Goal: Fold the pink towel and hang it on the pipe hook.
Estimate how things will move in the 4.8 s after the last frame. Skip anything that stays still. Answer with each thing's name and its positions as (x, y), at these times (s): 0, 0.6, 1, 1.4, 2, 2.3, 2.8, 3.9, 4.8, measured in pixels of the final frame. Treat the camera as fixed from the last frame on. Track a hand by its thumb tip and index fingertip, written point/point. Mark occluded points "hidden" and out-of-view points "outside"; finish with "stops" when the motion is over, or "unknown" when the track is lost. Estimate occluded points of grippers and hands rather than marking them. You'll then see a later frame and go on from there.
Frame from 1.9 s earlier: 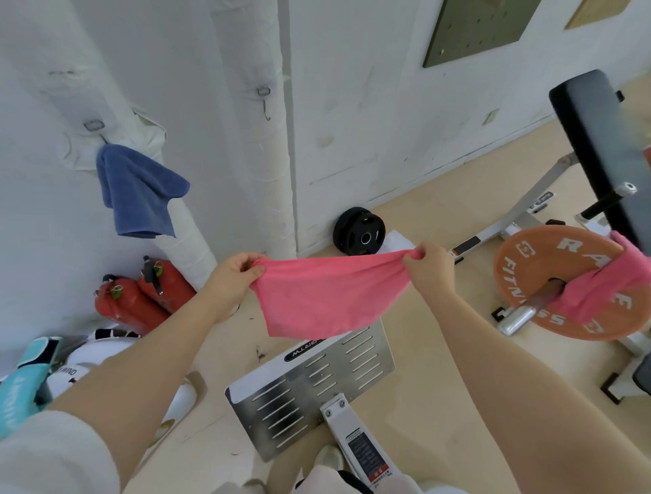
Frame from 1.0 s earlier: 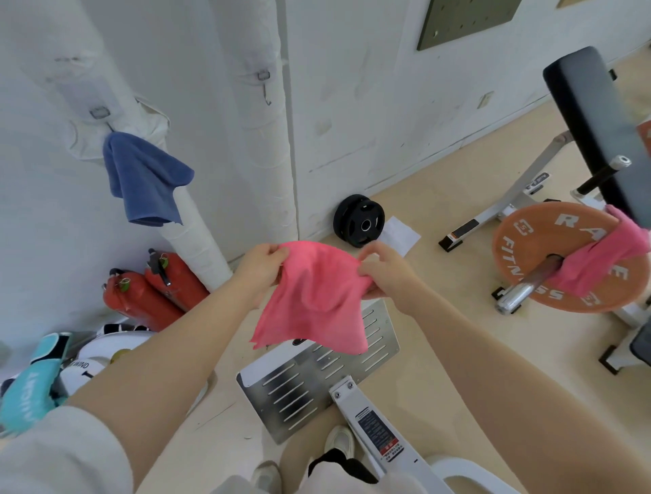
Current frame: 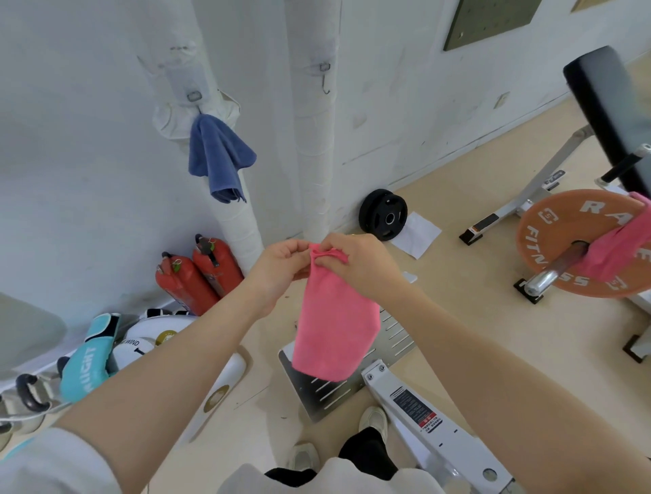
pink towel: (336, 318) (290, 327) (261, 330) (298, 289) (369, 249) (375, 221) (376, 245) (348, 202) (365, 200)
left hand: (315, 250)/(324, 252) (291, 274)/(298, 263) (245, 276)/(244, 275) (262, 246)/(272, 246) (316, 194)/(336, 195) (277, 184)/(345, 196) (339, 218)/(342, 218) (291, 174)/(301, 164) (320, 175)/(316, 173)
right hand: (313, 254)/(315, 251) (286, 266)/(323, 277) (296, 297)/(318, 290) (321, 246)/(323, 241) (419, 204)/(364, 215) (380, 185)/(359, 200) (382, 186)/(366, 214) (370, 167)/(378, 161) (375, 167)/(369, 154)

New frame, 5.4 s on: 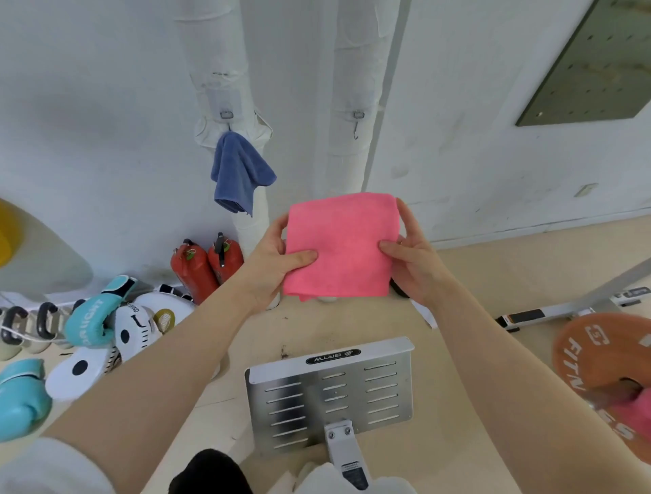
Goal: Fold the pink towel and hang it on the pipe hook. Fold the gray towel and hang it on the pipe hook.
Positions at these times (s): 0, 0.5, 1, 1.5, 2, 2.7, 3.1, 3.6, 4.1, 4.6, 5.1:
pink towel: (342, 245) (343, 231) (380, 197) (352, 157) (353, 180) stops
left hand: (317, 261)/(304, 216) (324, 241)/(314, 201) (377, 170)/(382, 162) (346, 132)/(345, 135) (357, 156)/(349, 167) (333, 245)/(338, 247) (338, 288)/(347, 290) outside outside unknown
right hand: (376, 248)/(380, 206) (372, 212)/(372, 215) (371, 167)/(370, 162) (371, 134)/(368, 137) (360, 171)/(357, 173) (367, 252)/(365, 251) (366, 313)/(363, 313) outside outside unknown

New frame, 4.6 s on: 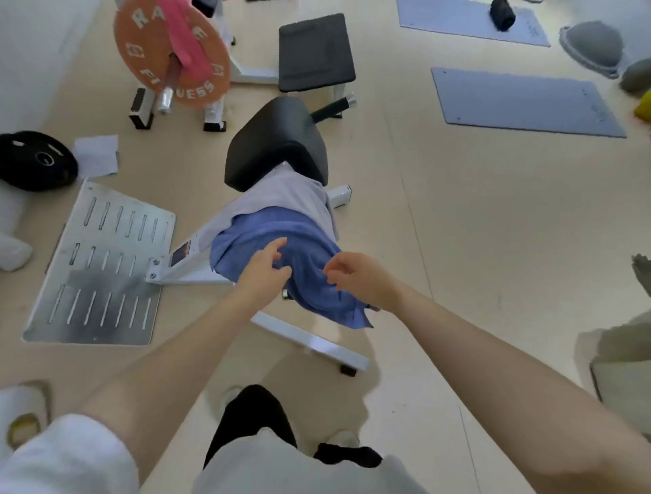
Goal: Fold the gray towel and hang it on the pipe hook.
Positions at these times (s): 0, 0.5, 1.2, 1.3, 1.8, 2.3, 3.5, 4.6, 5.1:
gray towel: (283, 196) (283, 196) (277, 201) (291, 201) (338, 190) (430, 227) (384, 166) (344, 150) (363, 162)
large blue towel: (295, 260) (295, 260) (309, 269) (307, 268) (358, 245) (337, 238) stops
left hand: (287, 263)/(284, 235) (293, 238)/(283, 224) (291, 232)/(278, 228) (290, 233)/(277, 229) (334, 174)/(308, 162) (433, 247)/(440, 238) (394, 141)/(407, 135) (349, 110)/(346, 111) (389, 116)/(363, 105)
right hand: (336, 270)/(332, 278) (313, 202)/(302, 199) (285, 191)/(288, 195) (288, 177)/(296, 180) (357, 146)/(374, 140) (560, 90)/(521, 126) (412, 122)/(418, 115) (360, 95)/(363, 94) (371, 105)/(371, 106)

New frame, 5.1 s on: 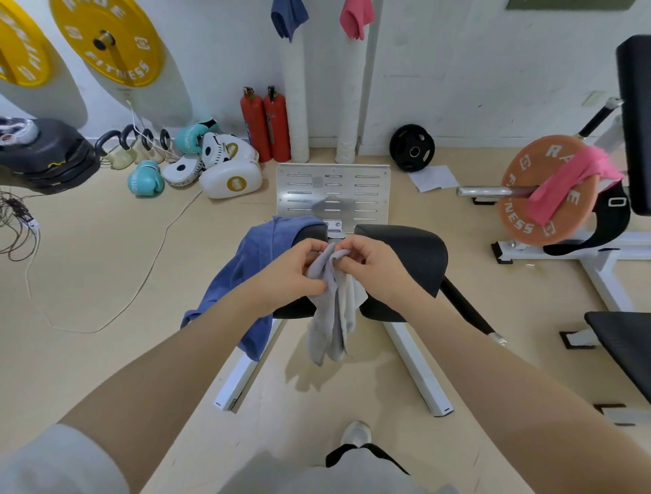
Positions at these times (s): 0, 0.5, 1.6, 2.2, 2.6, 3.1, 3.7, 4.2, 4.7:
gray towel: (333, 304) (294, 326) (216, 380) (241, 378) (312, 314) (346, 267) (367, 236) (360, 169) (381, 173)
left hand: (332, 284)/(337, 249) (279, 273)/(296, 275) (211, 305)/(240, 316) (261, 308)/(267, 330) (285, 248)/(295, 263) (351, 230)/(351, 225) (319, 190)/(323, 186) (312, 107)/(313, 110) (331, 179)/(336, 180)
right hand: (336, 256)/(332, 256) (307, 266)/(299, 268) (212, 321)/(208, 319) (256, 310)/(260, 332) (315, 317)/(331, 320) (383, 237)/(385, 245) (411, 194)/(408, 194) (420, 120)/(412, 113) (448, 188)/(447, 186)

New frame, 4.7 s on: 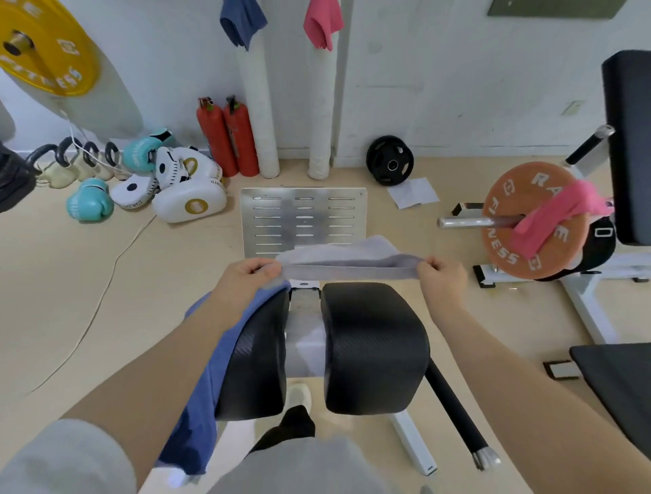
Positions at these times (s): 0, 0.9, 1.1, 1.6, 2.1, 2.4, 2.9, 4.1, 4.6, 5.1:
gray towel: (344, 261) (363, 334) (358, 329) (364, 351) (362, 354) (363, 326) (375, 316) (364, 241) (375, 182) (388, 327)
left hand: (279, 271)/(285, 272) (312, 295)/(316, 300) (308, 279)/(311, 284) (386, 300)/(385, 301) (384, 306)/(375, 303) (406, 275)/(407, 277) (417, 258)/(423, 265) (356, 163)/(358, 163) (342, 182)/(337, 176) (374, 341)/(359, 338)
right hand: (429, 277)/(428, 280) (437, 313)/(435, 313) (421, 296)/(418, 295) (404, 300)/(404, 293) (400, 301)/(405, 304) (407, 272)/(411, 269) (424, 277)/(433, 273) (413, 202)/(417, 213) (407, 190)/(414, 189) (441, 339)/(432, 332)

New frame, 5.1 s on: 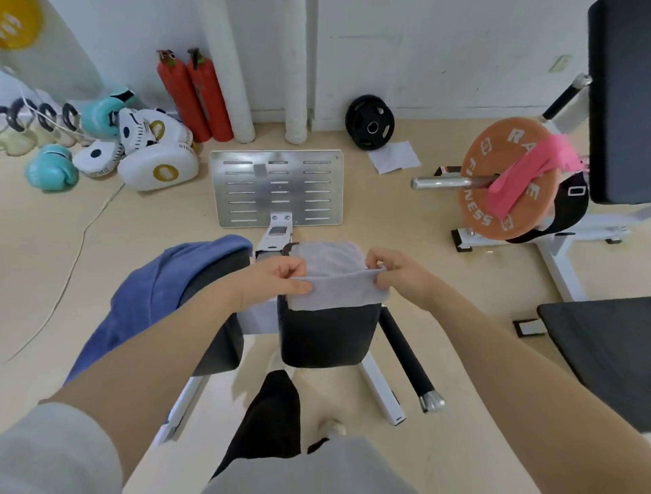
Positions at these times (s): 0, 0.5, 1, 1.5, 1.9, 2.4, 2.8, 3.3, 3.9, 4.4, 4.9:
gray towel: (334, 276) (329, 303) (331, 284) (330, 271) (331, 291) (327, 296) (325, 287) (325, 287) (325, 295) (450, 356) (599, 278)
left hand: (313, 287)/(294, 282) (318, 293)/(326, 296) (280, 244)/(315, 270) (295, 249)/(303, 260) (316, 301)/(305, 274) (293, 277)/(284, 249) (333, 306)/(313, 257) (327, 336)/(309, 263) (323, 320)/(336, 284) (513, 332)/(531, 284) (646, 230)/outside
right hand: (380, 284)/(373, 277) (383, 340)/(371, 334) (368, 251)/(365, 246) (371, 279)/(360, 272) (356, 266)/(360, 273) (346, 259)/(348, 250) (302, 291)/(300, 261) (361, 297)/(375, 277) (356, 319)/(351, 308) (503, 331)/(482, 312) outside/(632, 222)

